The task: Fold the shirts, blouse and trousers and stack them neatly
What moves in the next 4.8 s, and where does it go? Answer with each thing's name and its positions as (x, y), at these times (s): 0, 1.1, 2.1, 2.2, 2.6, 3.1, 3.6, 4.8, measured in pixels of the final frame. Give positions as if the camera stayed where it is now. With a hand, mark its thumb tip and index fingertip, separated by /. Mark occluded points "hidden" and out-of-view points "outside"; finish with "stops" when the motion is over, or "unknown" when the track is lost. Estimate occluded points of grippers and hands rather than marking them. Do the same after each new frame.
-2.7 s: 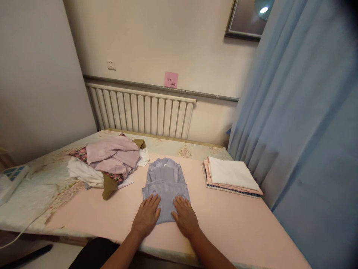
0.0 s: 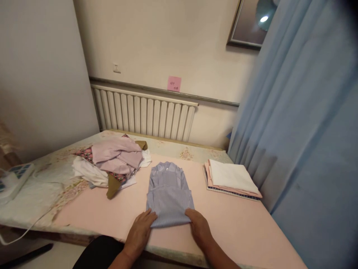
blue striped shirt: (169, 195) (173, 199) stops
left hand: (147, 225)/(157, 216) (157, 180)/(158, 185) (170, 199)/(170, 190) (169, 199)/(168, 190) unknown
right hand: (193, 220)/(185, 213) (188, 178)/(187, 180) (175, 198)/(174, 190) (177, 198)/(176, 190) (186, 200)/(186, 192) stops

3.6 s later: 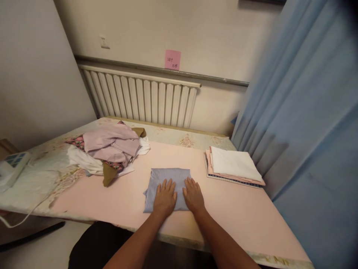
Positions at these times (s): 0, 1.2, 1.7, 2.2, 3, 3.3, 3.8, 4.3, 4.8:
left hand: (174, 192)/(175, 183) (166, 193)/(165, 183) unknown

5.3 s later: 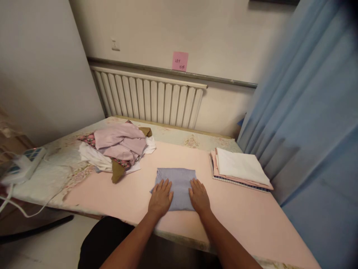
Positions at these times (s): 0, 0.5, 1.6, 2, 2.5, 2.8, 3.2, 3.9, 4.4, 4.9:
left hand: (172, 192)/(171, 182) (172, 192)/(172, 182) (169, 192)/(172, 183) (171, 192)/(172, 182) (172, 192)/(172, 182) (172, 191)/(172, 182) (186, 187)/(187, 181) (182, 192)/(183, 184) (176, 193)/(177, 183) (173, 193)/(173, 183)
right hand: (191, 189)/(191, 181) (192, 189)/(191, 181) (170, 188)/(168, 181) (176, 190)/(175, 182) (182, 194)/(181, 184) (184, 194)/(183, 185) (186, 194)/(183, 184) (185, 193)/(184, 184) (193, 195)/(191, 186) (186, 189)/(185, 181)

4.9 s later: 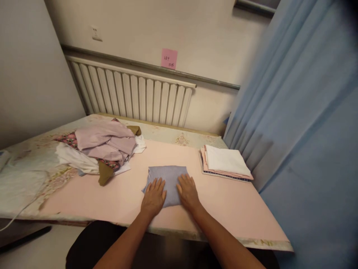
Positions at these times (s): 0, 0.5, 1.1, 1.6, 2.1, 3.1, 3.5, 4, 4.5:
blue striped shirt: (168, 185) (168, 185) (169, 184) (170, 184) (209, 158) (226, 157) (226, 155) (227, 159) (228, 161)
left hand: (165, 191)/(165, 181) (164, 191)/(164, 181) (152, 185)/(146, 178) (156, 181)/(158, 185) (197, 154)/(195, 152) (216, 155)/(214, 153) (218, 158)/(213, 154) (212, 163)/(206, 156) unknown
right hand: (178, 186)/(177, 179) (173, 190)/(172, 182) (187, 183)/(188, 180) (183, 183)/(185, 182) (224, 156)/(222, 154) (242, 161)/(241, 158) (228, 151)/(227, 147) (221, 158)/(221, 154) (212, 155)/(211, 153)

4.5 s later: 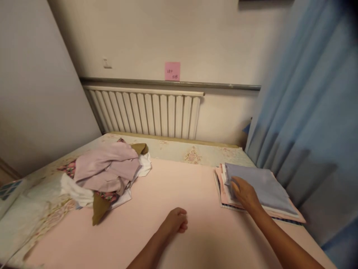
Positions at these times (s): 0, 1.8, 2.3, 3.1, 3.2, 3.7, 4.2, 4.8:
pale mauve blouse: (107, 167) (139, 179) (170, 227) (166, 226) (173, 226) (179, 228) (177, 222) (174, 200)
right hand: (232, 182)/(230, 177) (146, 183)/(146, 187) (200, 225)/(201, 230) (159, 240)/(151, 241) outside (190, 196)/(192, 196) (176, 189)/(175, 187) (188, 188)/(188, 182)

